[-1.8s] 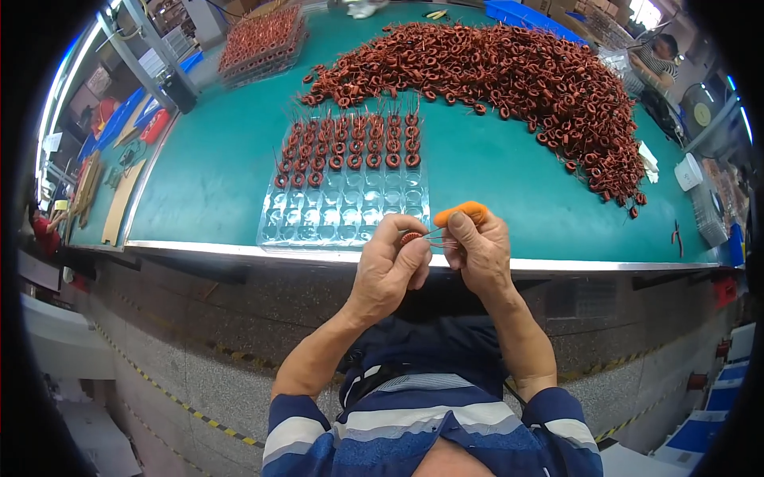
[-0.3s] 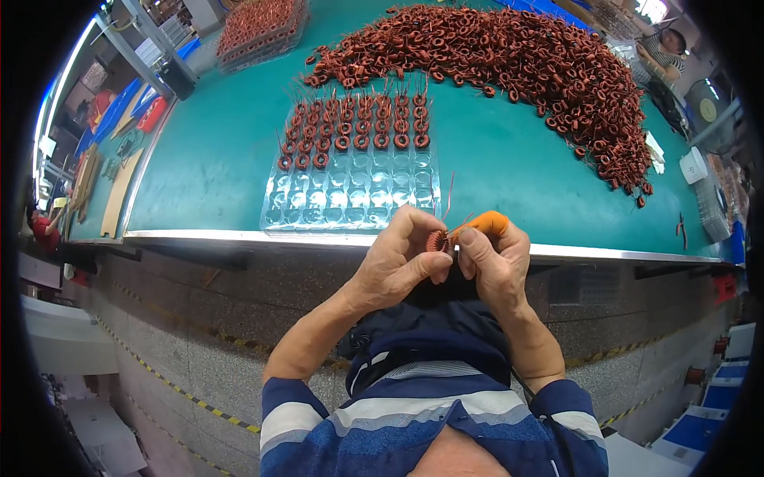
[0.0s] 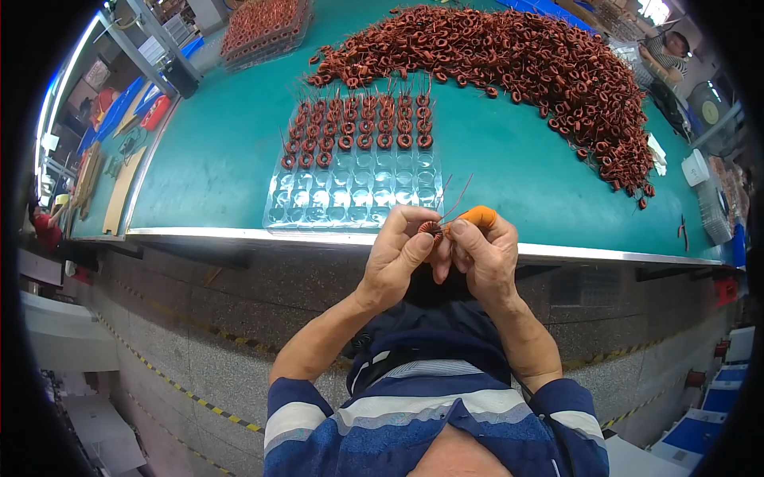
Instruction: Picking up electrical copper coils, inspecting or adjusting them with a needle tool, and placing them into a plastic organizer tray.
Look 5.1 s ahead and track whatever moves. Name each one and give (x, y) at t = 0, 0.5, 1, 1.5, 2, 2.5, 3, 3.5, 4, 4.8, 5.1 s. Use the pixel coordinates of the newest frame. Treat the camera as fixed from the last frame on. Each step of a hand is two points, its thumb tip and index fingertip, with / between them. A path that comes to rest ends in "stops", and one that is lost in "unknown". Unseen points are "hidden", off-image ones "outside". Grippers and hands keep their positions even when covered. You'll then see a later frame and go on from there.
copper wire ring coil: (430, 231) (443, 229) (440, 234) (437, 234) (420, 238) (437, 246) (427, 246) (421, 248) (346, 155) stops
copper wire ring coil: hidden hidden hidden hidden hidden hidden hidden hidden hidden (482, 92) (489, 112)
left hand: (432, 240)/(435, 218) (449, 235)/(445, 215) (450, 242)/(448, 227) (445, 242)/(445, 223) (428, 243)/(432, 219) (437, 244)/(448, 238) (436, 251)/(436, 231) (431, 255)/(425, 236) (379, 223)/(366, 201) (385, 222)/(387, 211) (407, 213)/(408, 201)
right hand: (460, 224)/(452, 230) (453, 234)/(458, 234) (457, 229)/(462, 215) (450, 239)/(458, 226) (464, 246)/(479, 196) (449, 238)/(451, 226) (450, 222)/(447, 220) (443, 221)/(442, 212) (349, 135)/(355, 132) (491, 101)/(494, 92) (503, 110)/(505, 111)

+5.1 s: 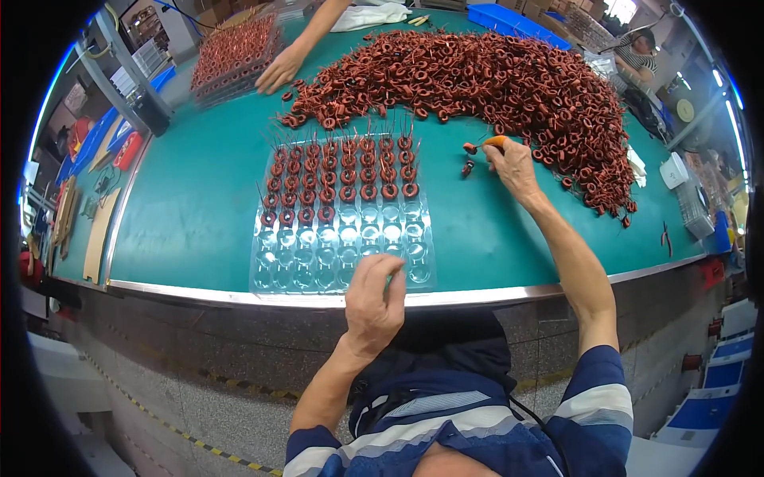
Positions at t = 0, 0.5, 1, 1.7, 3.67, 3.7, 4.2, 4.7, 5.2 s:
copper wire ring coil: (470, 148) (455, 238) (461, 270) (433, 273) (423, 270) (422, 271) (423, 279) (419, 282) (431, 282)
copper wire ring coil: (467, 168) (448, 176) stops
left hand: (397, 272)/(398, 261) (459, 244)/(458, 227) (464, 277)/(462, 256) (438, 272)/(445, 265) (437, 281)/(437, 260) (436, 281)/(435, 260) (428, 282)/(434, 274) (429, 285)/(433, 273) (439, 285)/(434, 270)
right hand: (485, 145)/(487, 145) (474, 229)/(467, 229) (478, 264)/(481, 256) (463, 270)/(466, 263) (459, 269)/(452, 266) (463, 269)/(454, 267) (455, 270)/(450, 264) (449, 276)/(448, 269) (463, 276)/(451, 283)

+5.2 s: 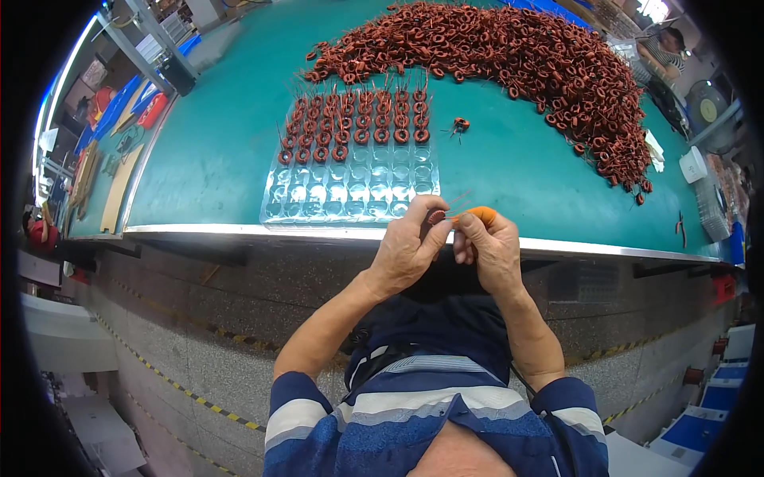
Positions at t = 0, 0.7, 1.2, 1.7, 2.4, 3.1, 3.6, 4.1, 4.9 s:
copper wire ring coil: (436, 218) (434, 226) (426, 225) (435, 219) (433, 223) (424, 232) (427, 230) (432, 233) (435, 235)
left hand: (443, 221)/(440, 208) (447, 241)/(439, 218) (435, 233)/(436, 199) (446, 229)/(443, 206) (446, 234)/(442, 208) (436, 238)/(443, 207) (438, 232)/(443, 219) (447, 244)/(443, 220) (447, 254)/(447, 216)
right hand: (468, 213)/(456, 223) (459, 221)/(459, 227) (453, 219)/(451, 218) (451, 228)/(459, 219) (452, 232)/(457, 212) (445, 251)/(450, 194) (449, 226)/(447, 205) (454, 231)/(471, 197) (462, 231)/(467, 215)

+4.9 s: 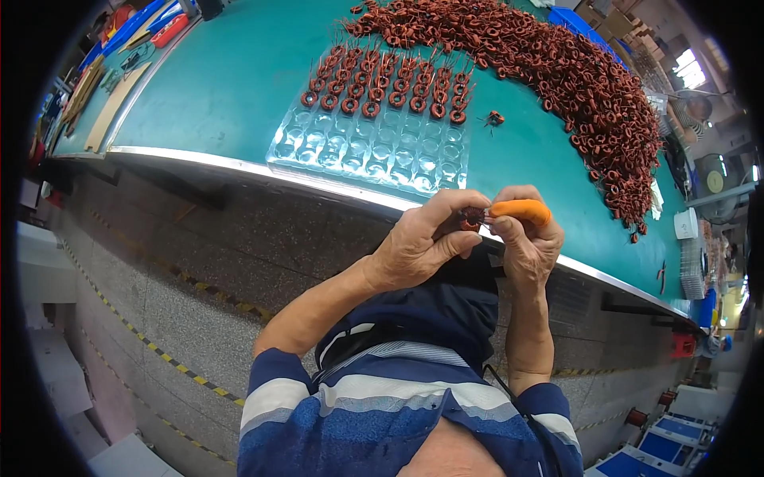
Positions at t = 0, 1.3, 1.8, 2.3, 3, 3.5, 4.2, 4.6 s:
copper wire ring coil: (470, 218) (391, 114) stops
copper wire ring coil: (495, 118) hidden (498, 121) (511, 130) (465, 182) (462, 169) (448, 179) (454, 188)
left hand: (474, 241)/(482, 202) (413, 182)/(416, 164) (410, 180)/(414, 166) (438, 186)/(439, 160) (469, 194)/(471, 176) (467, 179)/(467, 157) (459, 186)/(456, 174) (463, 193)/(463, 184)
right hand: (492, 221)/(499, 207) (400, 108)/(395, 97) (498, 135)/(501, 111) (498, 138)/(500, 126) (480, 167)/(478, 157) (481, 189)/(492, 183) (479, 185)/(488, 174) (492, 175)/(483, 173)

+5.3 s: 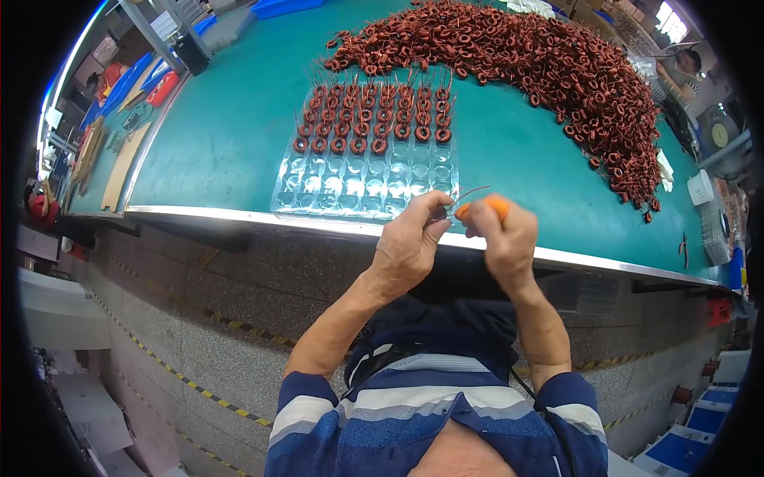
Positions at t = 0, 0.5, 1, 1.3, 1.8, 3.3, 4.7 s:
copper wire ring coil: (438, 212) (436, 223) (430, 225) (425, 222) (441, 243) (415, 142) (404, 146)
left hand: (448, 217)/(447, 196) (441, 225)/(448, 219) (439, 226)/(446, 221) (434, 219)/(441, 214) (444, 261)/(447, 232) (400, 196)/(383, 170) (403, 203)/(402, 195)
right hand: (475, 199)/(464, 208) (468, 206)/(464, 205) (464, 217)/(461, 213) (480, 216)/(469, 217) (462, 225)/(456, 238) (427, 133)/(426, 125) (518, 44)/(524, 29)

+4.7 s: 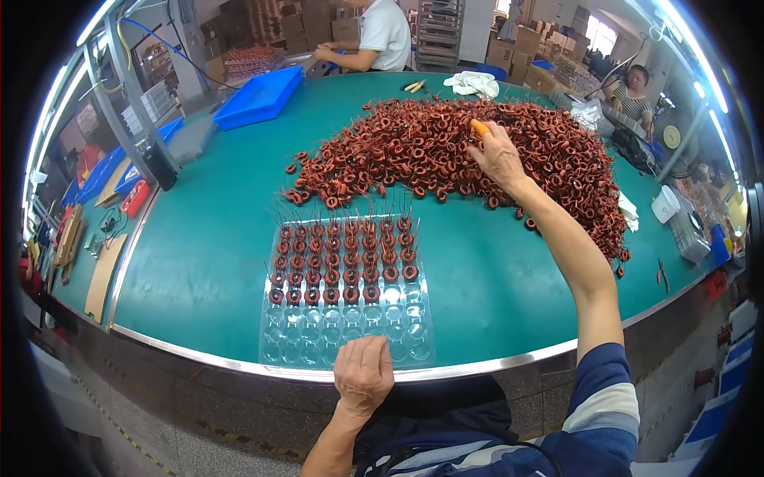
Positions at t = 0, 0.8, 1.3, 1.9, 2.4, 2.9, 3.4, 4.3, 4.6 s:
copper wire ring coil: (474, 136) (441, 306) (446, 353) (433, 344) (422, 337) (426, 354) (425, 364) (420, 367) (417, 361)
left hand: (383, 345)/(382, 340) (440, 313)/(445, 292) (434, 347)/(452, 334) (430, 334)/(440, 324) (423, 338)/(433, 327) (439, 361)/(437, 344) (435, 363)/(440, 347) (430, 377)/(424, 361) (420, 369)/(424, 349)
right hand: (472, 145)/(476, 127) (453, 292)/(439, 278) (450, 339)/(445, 327) (450, 371)/(452, 356) (480, 315)/(461, 307) (465, 336)/(454, 351) (457, 348)/(447, 348) (442, 364)/(446, 363) (439, 348)/(439, 354)

